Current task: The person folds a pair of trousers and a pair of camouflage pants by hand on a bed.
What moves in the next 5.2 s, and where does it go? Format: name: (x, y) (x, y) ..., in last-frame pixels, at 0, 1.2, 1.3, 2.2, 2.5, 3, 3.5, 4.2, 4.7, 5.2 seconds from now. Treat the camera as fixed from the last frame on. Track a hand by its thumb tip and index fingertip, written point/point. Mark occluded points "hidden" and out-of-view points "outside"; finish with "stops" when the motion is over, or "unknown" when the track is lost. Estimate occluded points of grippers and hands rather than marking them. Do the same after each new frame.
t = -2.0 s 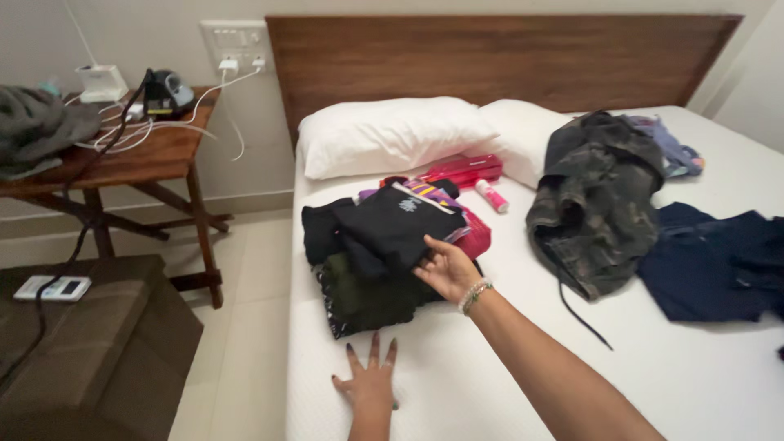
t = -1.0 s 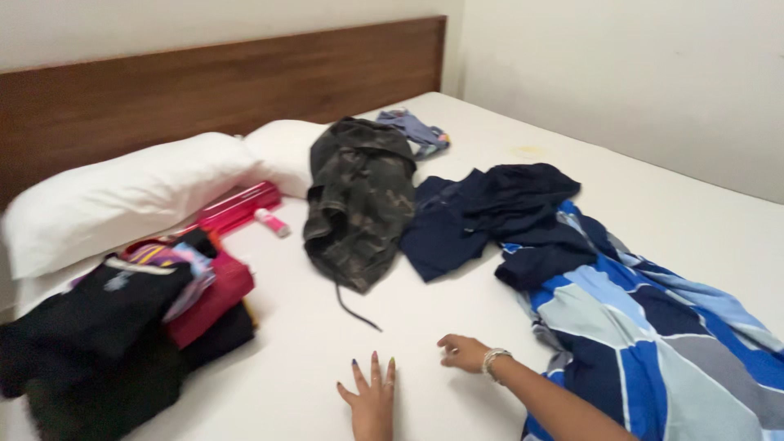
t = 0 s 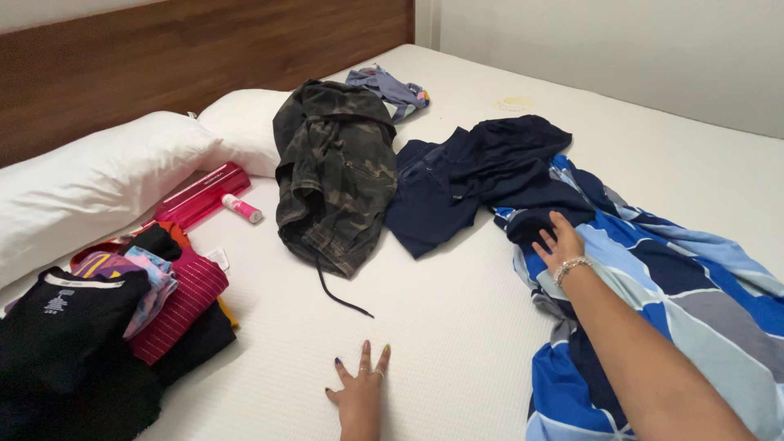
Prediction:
navy blue trousers: (447, 196) (454, 214) (454, 219) (429, 277) (425, 264) (417, 280) (386, 368) (366, 379) (363, 383) (341, 398)
left hand: (359, 393)/(385, 344) (351, 396)/(358, 353) (360, 404)/(355, 363) outside outside outside outside outside outside outside
right hand: (554, 215)/(553, 213) (422, 312)/(431, 325) (420, 320)/(425, 331) outside (389, 359)/(416, 337) (393, 375)/(417, 330) outside (400, 373)/(448, 346) (404, 411)/(408, 342) outside/(302, 390)

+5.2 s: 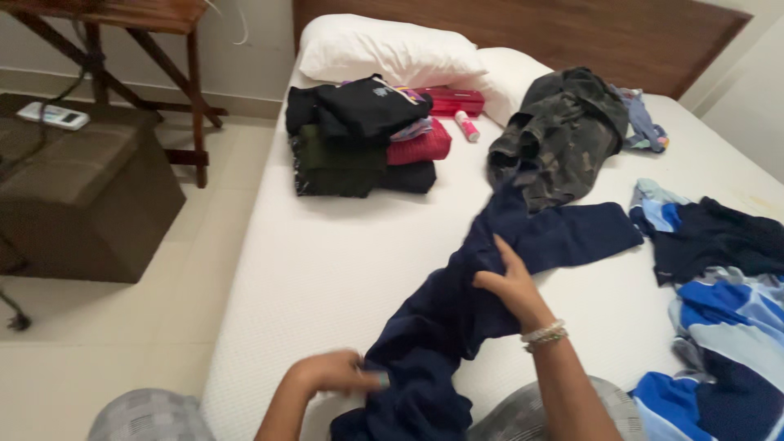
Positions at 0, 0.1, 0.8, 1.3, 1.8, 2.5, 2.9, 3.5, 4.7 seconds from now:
navy blue trousers: (472, 284) (455, 277) (366, 285) (375, 302) (361, 312) (368, 308) (369, 293) (373, 293) (431, 269)
left hand: (381, 383)/(370, 376) (362, 347)/(355, 345) (245, 290)/(299, 303) (279, 321)/(293, 318) (178, 285)/(236, 300) (242, 282)/(250, 284) (237, 282)/(251, 281) (234, 262)/(257, 270) (435, 276)/(424, 243)
right hand: (478, 278)/(488, 238) (442, 285)/(452, 236) (298, 331)/(294, 314) (467, 259)/(461, 272) (491, 255)/(469, 275) (523, 234)/(511, 228) (557, 243)/(551, 227) (561, 248)/(547, 252) (626, 257)/(615, 253)

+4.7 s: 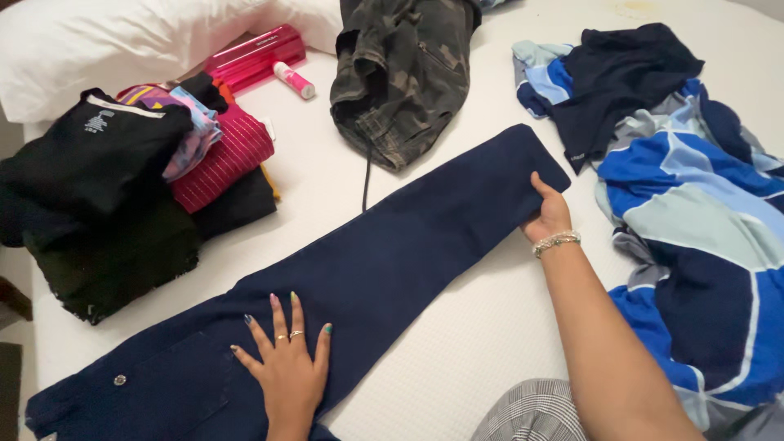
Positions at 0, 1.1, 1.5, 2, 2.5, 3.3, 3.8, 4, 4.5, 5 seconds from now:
navy blue trousers: (331, 300) (288, 362) (288, 367) (261, 381) (238, 427) (275, 400) (260, 426) (264, 412) (260, 419) (278, 385)
left hand: (327, 330)/(292, 296) (56, 384)/(47, 363) (19, 391)/(24, 393) outside outside outside outside outside outside outside
right hand: (534, 175)/(521, 171) (371, 218)/(370, 202) (367, 211)/(379, 207) (331, 286)/(329, 248) outside (359, 426)/(337, 375) outside (381, 391)/(391, 363) (351, 412)/(365, 327) (351, 387)/(343, 345)

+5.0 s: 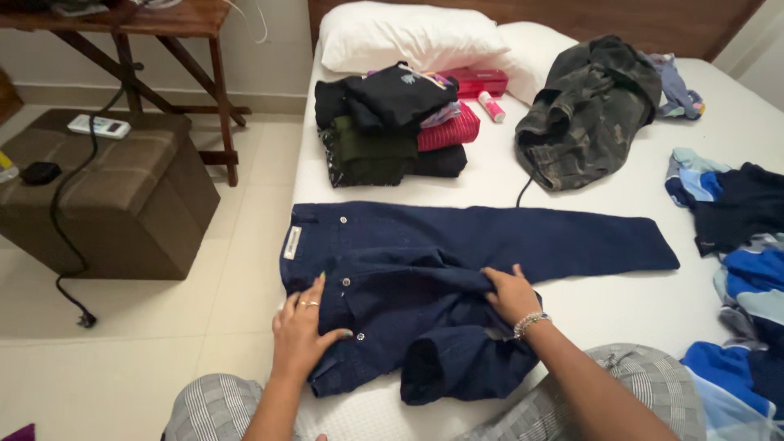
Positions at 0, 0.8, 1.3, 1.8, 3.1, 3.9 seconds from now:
navy blue trousers: (429, 276) (441, 366) (434, 378) (434, 308) (435, 285) (438, 286)
left hand: (351, 335)/(321, 271) (298, 328)/(292, 319) (266, 365)/(314, 306) (256, 285)/(258, 281) (468, 304)/(472, 276) (541, 305)/(544, 278)
right hand: (479, 299)/(483, 271) (496, 300)/(495, 304) (520, 341)/(544, 303) (689, 239)/(653, 189) (641, 229)/(676, 235) (654, 251)/(647, 262)

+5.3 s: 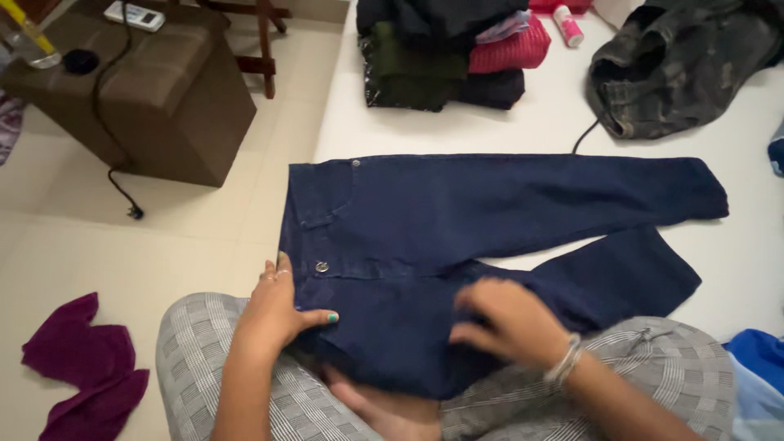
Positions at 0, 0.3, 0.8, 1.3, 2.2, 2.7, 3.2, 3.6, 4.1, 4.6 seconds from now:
navy blue trousers: (459, 251) (454, 254) (455, 255) (451, 257) (441, 198) (457, 210) (467, 218) (462, 214) (469, 204) (467, 205)
left hand: (337, 320)/(283, 247) (316, 335)/(280, 279) (323, 294)/(298, 247) (297, 302)/(287, 278) (245, 192)/(298, 201) (315, 220)/(312, 224) (300, 207)/(264, 179) (389, 219)/(354, 192) (390, 231)/(358, 198) (479, 230)/(449, 196)
right hand: (455, 337)/(459, 305) (448, 381)/(440, 345) (419, 396)/(420, 367) (431, 388)/(412, 358) (408, 122)/(393, 113) (510, 180)/(504, 171) (557, 272)/(567, 263) (622, 283)/(633, 255) (690, 169)/(726, 152) (594, 256)/(610, 275)

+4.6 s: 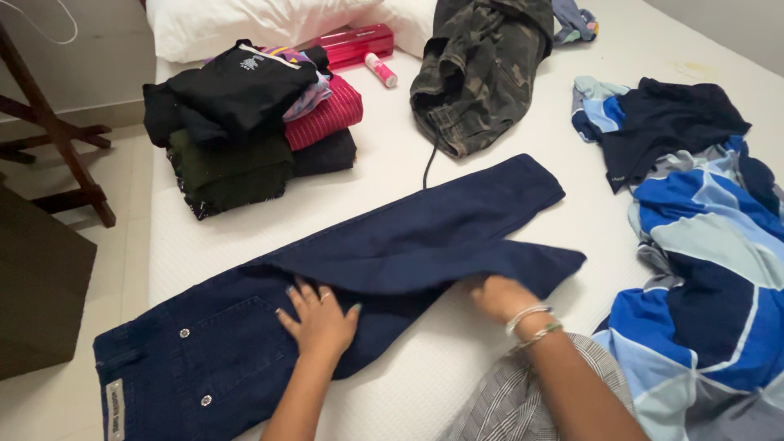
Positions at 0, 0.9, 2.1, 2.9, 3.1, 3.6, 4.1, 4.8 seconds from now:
navy blue trousers: (337, 288) (342, 274) (353, 285) (342, 275) (336, 277) (284, 314) (257, 324) (274, 317)
left hand: (358, 309)/(317, 283) (372, 276)/(332, 253) (335, 228)/(327, 226) (398, 257)/(373, 237) (347, 254)/(354, 252) (120, 366)/(183, 343) (97, 361)/(162, 335) (152, 360)/(156, 344)
right hand: (469, 292)/(490, 302) (499, 194)/(529, 180) (529, 178)/(550, 175) (539, 147)/(559, 137) (497, 142)/(511, 127) (326, 224)/(332, 193) (98, 387)/(107, 335) (285, 338)/(299, 293)

